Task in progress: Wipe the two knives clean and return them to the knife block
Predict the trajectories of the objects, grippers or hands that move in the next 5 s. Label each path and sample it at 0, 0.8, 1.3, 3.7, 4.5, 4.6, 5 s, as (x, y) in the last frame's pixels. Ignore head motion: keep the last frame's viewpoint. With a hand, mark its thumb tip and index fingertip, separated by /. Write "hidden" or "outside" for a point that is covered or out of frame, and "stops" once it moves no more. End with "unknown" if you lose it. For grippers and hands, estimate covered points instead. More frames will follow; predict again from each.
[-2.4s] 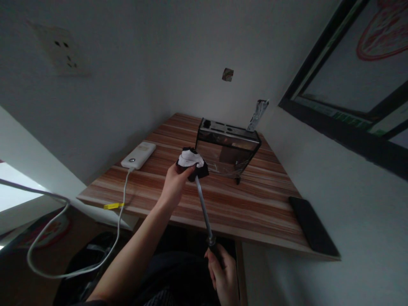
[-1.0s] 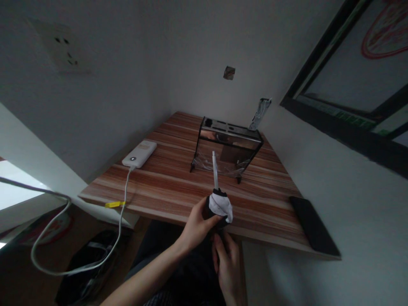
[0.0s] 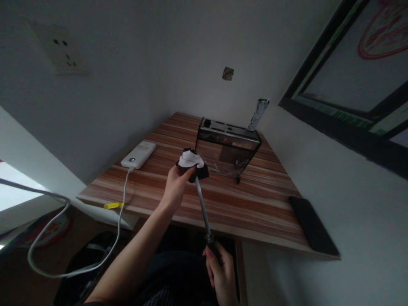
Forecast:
black and white cloth: (193, 164) (207, 183) (223, 209) (193, 176) (208, 195) (208, 195) (204, 195)
honing steel with black handle: (207, 223) (212, 222) (220, 189) (238, 214) (312, 120) (320, 104) (339, 46)
left hand: (196, 167)/(195, 161) (212, 187)/(210, 181) (227, 220)/(224, 200) (192, 181)/(190, 169) (197, 188)/(204, 185) (195, 185)/(201, 183) (188, 138)/(191, 138)
right hand: (209, 251)/(203, 254) (210, 245)/(206, 248) (218, 233)/(216, 245) (241, 238)/(233, 236) (332, 146)/(335, 141) (346, 127)/(345, 123) (384, 42)/(397, 35)

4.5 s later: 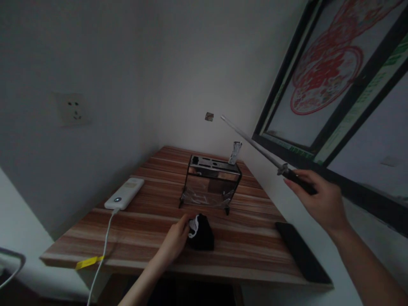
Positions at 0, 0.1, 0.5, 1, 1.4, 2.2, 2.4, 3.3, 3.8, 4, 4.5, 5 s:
honing steel with black handle: (271, 160) (273, 150) (274, 116) (253, 111) (241, 117) (234, 127) (233, 127) (218, 153) (215, 162) stops
left hand: (188, 224)/(195, 220) (185, 222)/(192, 219) (179, 175)/(181, 173) (185, 176)/(185, 171) stops
right hand: (286, 179)/(288, 175) (290, 166)/(291, 161) (294, 118)/(300, 114) (269, 84)/(286, 84) (247, 89)/(258, 89) (242, 100)/(247, 105) (241, 101)/(244, 106) (221, 138)/(223, 141) (216, 153)/(218, 154) (215, 155)/(217, 156) stops

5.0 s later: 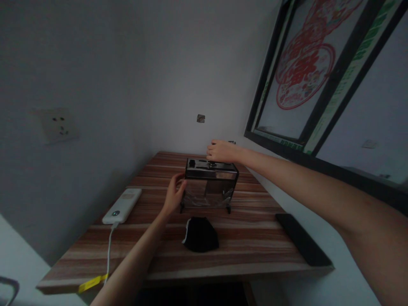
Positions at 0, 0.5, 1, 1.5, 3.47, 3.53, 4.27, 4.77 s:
steel cleaver: (222, 177) (222, 177) (222, 177) (222, 177) (222, 177) (222, 177) (229, 151) (251, 118)
left hand: (185, 181)/(184, 175) (186, 182)/(184, 174) (182, 185)/(183, 181) (188, 226)/(189, 220) (229, 163)/(230, 158) (228, 163)/(230, 159) (234, 145)/(235, 143) (231, 93)/(231, 91)
right hand: (211, 156)/(213, 159) (211, 151)/(211, 155) (224, 175)/(222, 175) (215, 224)/(214, 229) unknown

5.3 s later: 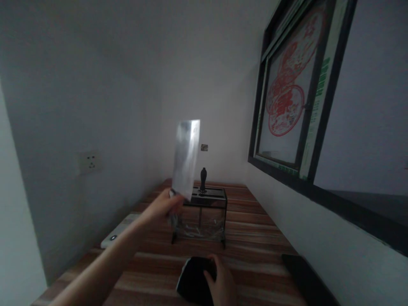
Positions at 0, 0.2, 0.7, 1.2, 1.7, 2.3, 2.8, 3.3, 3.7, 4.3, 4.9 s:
black and white cloth: (196, 280) (196, 280) (196, 280) (201, 280) (206, 281) (209, 274) (218, 272) (192, 268) (189, 268) (189, 262) (187, 257)
steel cleaver: (191, 211) (176, 241) (183, 253) (196, 252) (181, 243) (183, 245) (198, 249) (205, 253) (206, 248) (205, 244) (204, 241)
right hand: (212, 270)/(208, 256) (211, 269)/(208, 257) (211, 271)/(214, 259) (211, 283)/(213, 274) (212, 275)/(217, 272) (216, 270)/(222, 268) (223, 267)/(229, 261) (205, 285)/(196, 262) (196, 289)/(182, 265) (190, 286)/(178, 263) (186, 279)/(175, 259)

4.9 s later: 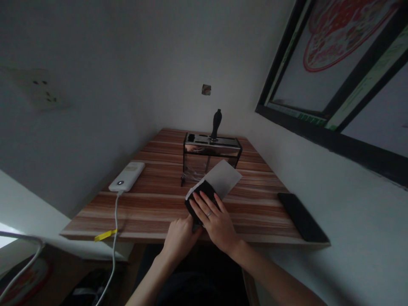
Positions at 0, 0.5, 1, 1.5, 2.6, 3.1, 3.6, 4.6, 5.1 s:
black and white cloth: (201, 200) (219, 183) (219, 186) (211, 190) (201, 190) (234, 167) (217, 178) (203, 193) (228, 172)
steel cleaver: (213, 186) (211, 193) (213, 195) (211, 190) (211, 182) (211, 187) (210, 188) (214, 184) (212, 189)
left hand: (197, 225)/(194, 225) (198, 225)/(196, 222) (199, 227)/(196, 225) (195, 221)/(194, 215) stops
right hand: (202, 216)/(189, 202) (223, 196)/(211, 182) (219, 199)/(209, 184) (211, 204)/(201, 189) (202, 204)/(191, 190) (235, 178)/(224, 162) (215, 191)/(205, 178) (200, 205)/(190, 192) (229, 183)/(217, 169)

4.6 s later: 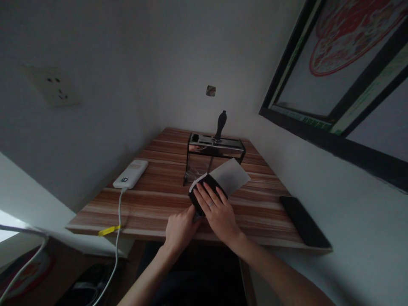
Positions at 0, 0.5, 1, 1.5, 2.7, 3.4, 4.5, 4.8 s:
black and white cloth: (206, 193) (231, 173) (234, 169) (210, 187) (228, 175) (224, 179) (205, 193) (219, 183)
right hand: (204, 205)/(194, 191) (232, 184)/(221, 169) (238, 181)/(226, 165) (208, 198)/(198, 185) (231, 186)/(218, 172) (226, 189)/(214, 175) (205, 203)/(195, 190) (220, 192)/(209, 180)

